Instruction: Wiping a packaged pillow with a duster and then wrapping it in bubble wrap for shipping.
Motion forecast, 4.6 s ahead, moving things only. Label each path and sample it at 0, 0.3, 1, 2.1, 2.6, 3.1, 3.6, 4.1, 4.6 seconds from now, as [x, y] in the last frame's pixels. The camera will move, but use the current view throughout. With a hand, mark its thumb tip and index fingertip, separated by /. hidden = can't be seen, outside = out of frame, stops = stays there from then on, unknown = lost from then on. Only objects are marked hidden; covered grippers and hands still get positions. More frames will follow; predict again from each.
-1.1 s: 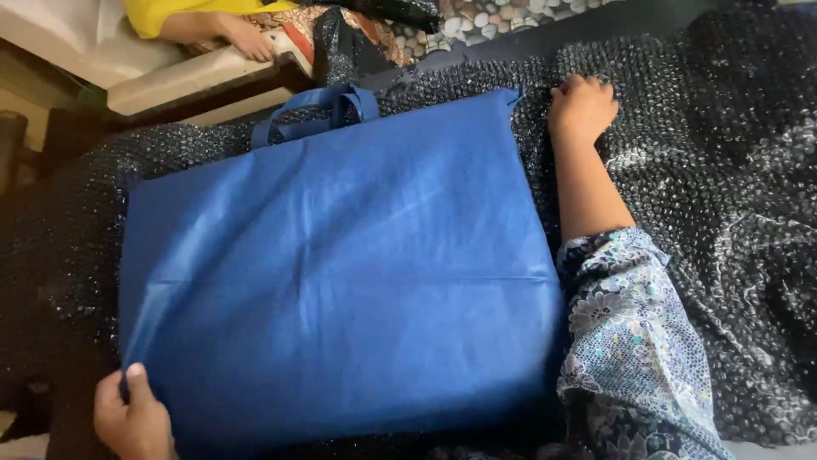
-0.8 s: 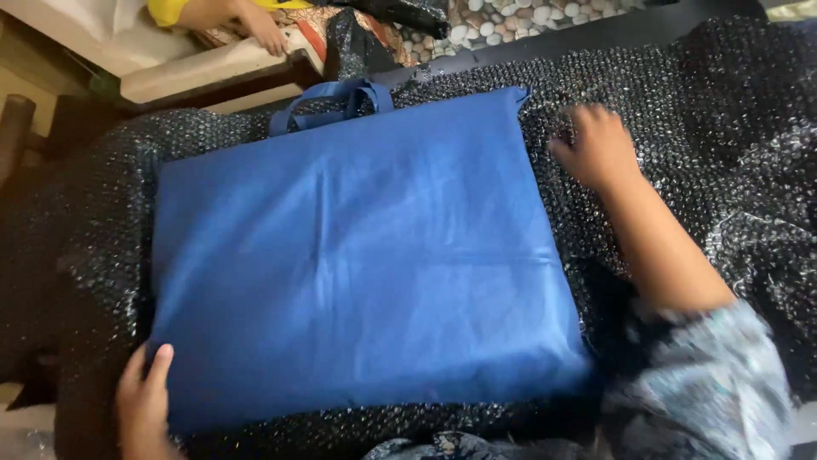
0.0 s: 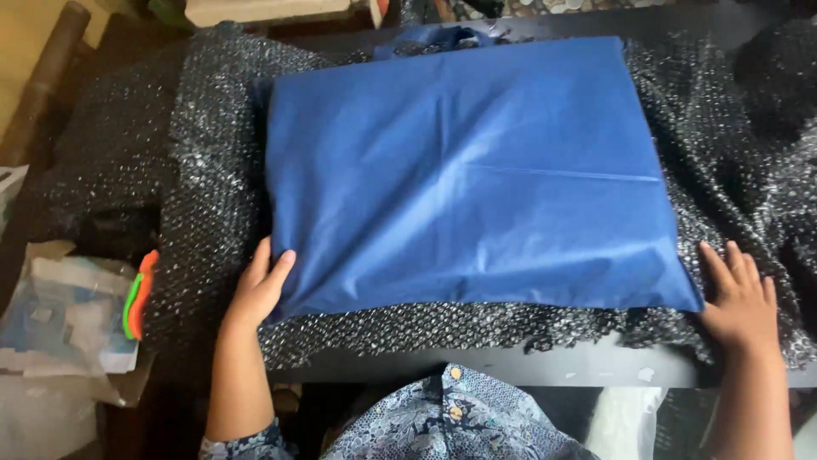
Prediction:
pillow in blue fabric bag: [470, 181] [490, 163] stops
large black bubble wrap sheet: [472, 327] [472, 327] [226, 237] [228, 237] [345, 216] [360, 227] [358, 232] [352, 197] [351, 189]
left hand: [289, 255]/[281, 235] [234, 254]/[220, 238] [172, 271]/[168, 263] [148, 257]/[148, 251] [386, 257]/[390, 249] [404, 297]/[400, 270] [275, 75]/[282, 76] [344, 36]/[320, 23] [343, 52]/[327, 25]
right hand: [683, 294]/[703, 245] [704, 258]/[714, 230] [307, 333]/[263, 290] [357, 307]/[315, 254] [386, 274]/[379, 236] [385, 250]/[388, 242] [388, 255]/[389, 244] stops

